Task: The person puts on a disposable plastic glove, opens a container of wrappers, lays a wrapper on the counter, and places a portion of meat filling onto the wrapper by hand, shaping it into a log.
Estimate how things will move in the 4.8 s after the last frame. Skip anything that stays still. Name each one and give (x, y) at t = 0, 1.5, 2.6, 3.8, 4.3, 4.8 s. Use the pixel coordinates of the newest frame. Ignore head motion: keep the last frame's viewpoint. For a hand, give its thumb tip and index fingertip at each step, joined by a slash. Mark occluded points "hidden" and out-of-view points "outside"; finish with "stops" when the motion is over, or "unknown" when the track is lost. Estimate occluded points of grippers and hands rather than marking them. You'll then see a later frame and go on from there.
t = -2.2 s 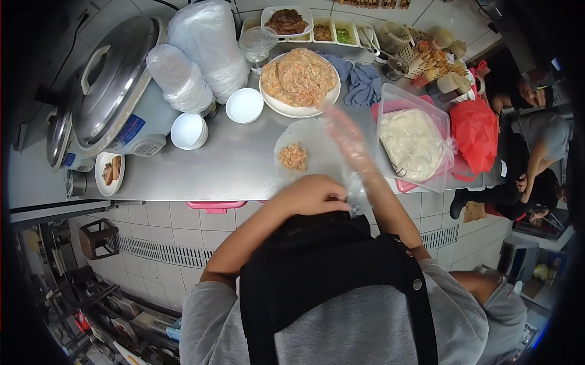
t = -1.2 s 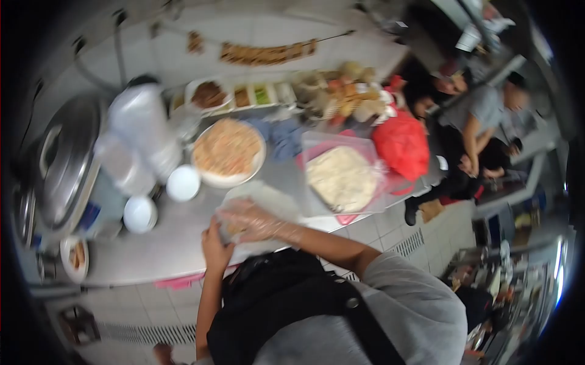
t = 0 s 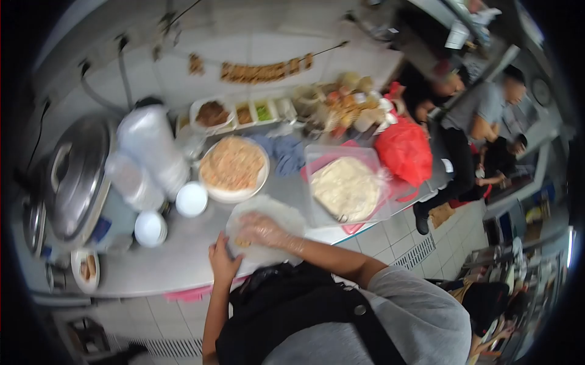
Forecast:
portion of minced meat filling: (245, 237) (246, 242) (235, 247) (241, 243) (238, 247) (238, 248)
left hand: (241, 255)/(221, 230) (245, 251)/(230, 223) (233, 256)/(219, 234) (238, 259)/(229, 263) (230, 259)/(215, 250) (234, 258)/(228, 245)
right hand: (245, 233)/(240, 226) (252, 244)/(236, 224) (238, 249)/(235, 206) (275, 241)/(273, 229) (252, 252)/(243, 233) (235, 250)/(234, 248)

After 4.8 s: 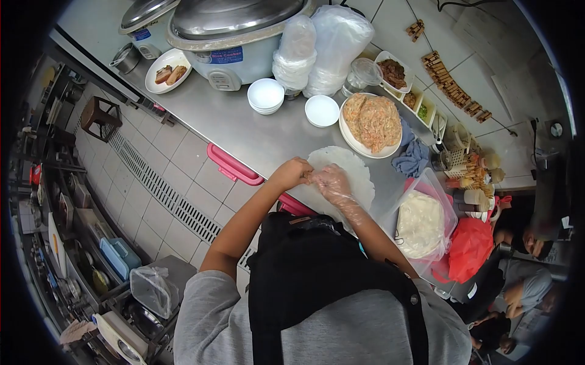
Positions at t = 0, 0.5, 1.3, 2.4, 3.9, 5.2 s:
left hand: (307, 182)/(313, 169) (305, 183)/(311, 153) (303, 183)/(313, 166) (303, 182)/(314, 160) (305, 178)/(310, 169) (309, 186)/(319, 169)
right hand: (317, 178)/(318, 176) (309, 180)/(314, 160) (336, 189)/(337, 161) (315, 180)/(317, 154) (315, 181)/(319, 152) (330, 184)/(331, 159)

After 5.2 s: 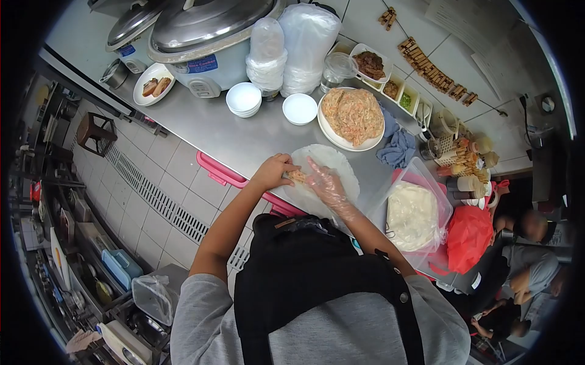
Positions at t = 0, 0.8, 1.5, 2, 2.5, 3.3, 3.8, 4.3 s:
portion of minced meat filling: (302, 178) (307, 179) (316, 181) (313, 180) (311, 181) (306, 180) (313, 182) (314, 180)
left hand: (291, 184)/(300, 166) (290, 180)/(297, 166) (298, 159)/(290, 154) (299, 185)/(305, 161) (308, 186)/(316, 172) (296, 186)/(305, 167) (296, 185)/(304, 166) (362, 219)/(348, 216)
right hand: (311, 180)/(310, 155) (316, 190)/(322, 157) (327, 194)/(354, 161) (326, 208)/(343, 165) (321, 183)/(320, 163) (316, 187)/(318, 161) (330, 191)/(334, 162) (393, 168)/(382, 149)

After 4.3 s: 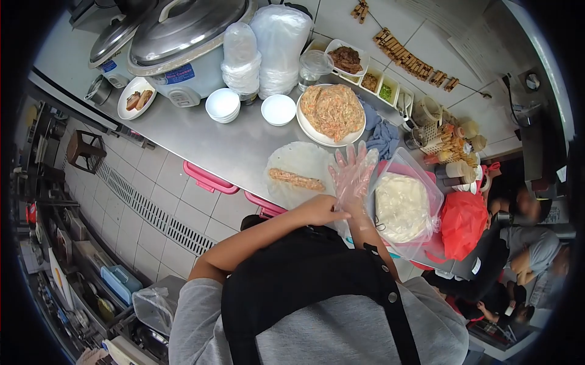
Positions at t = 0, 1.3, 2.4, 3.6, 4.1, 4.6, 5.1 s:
portion of minced meat filling: (296, 179) (298, 179) (303, 180) (296, 179) (293, 179) (289, 178) (284, 177)
left hand: (348, 213)/(334, 212) (286, 183)/(290, 172) (244, 131)/(288, 128) (286, 180)/(291, 166) (278, 183)/(282, 165) (280, 182)/(282, 160) (273, 180)/(277, 164)
right hand: (374, 160)/(362, 142) (303, 181)/(303, 163) (372, 163)/(343, 156) (304, 183)/(308, 180) (298, 186)/(300, 173) (289, 179)/(293, 175) (283, 181)/(281, 162)

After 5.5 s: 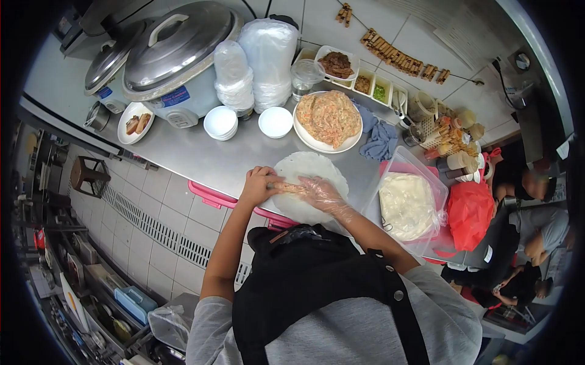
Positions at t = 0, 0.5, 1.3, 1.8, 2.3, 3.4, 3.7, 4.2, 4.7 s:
portion of minced meat filling: (292, 188) (306, 190) (297, 188) (299, 189) (303, 190) (291, 189) (285, 189) (286, 189) (294, 190)
right hand: (304, 195)/(300, 176) (318, 195)/(315, 173) (319, 194)/(316, 169) (316, 196)/(314, 175) (324, 201)/(330, 171) (303, 190)/(304, 170) (298, 190)/(294, 173) (305, 195)/(300, 175) (317, 198)/(318, 172)

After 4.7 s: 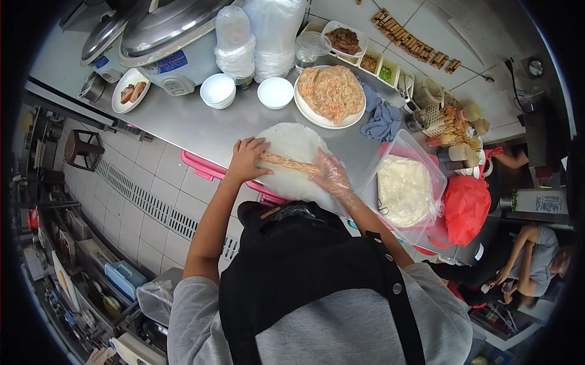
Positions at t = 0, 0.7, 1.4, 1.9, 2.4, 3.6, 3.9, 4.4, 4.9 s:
right hand: (314, 173)/(316, 147) (311, 172)/(306, 152) (311, 171)/(316, 140) (299, 167)/(304, 137) (309, 173)/(315, 142) (316, 180)/(335, 138) (310, 175)/(317, 144) (325, 176)/(337, 146) (329, 172)/(339, 142)

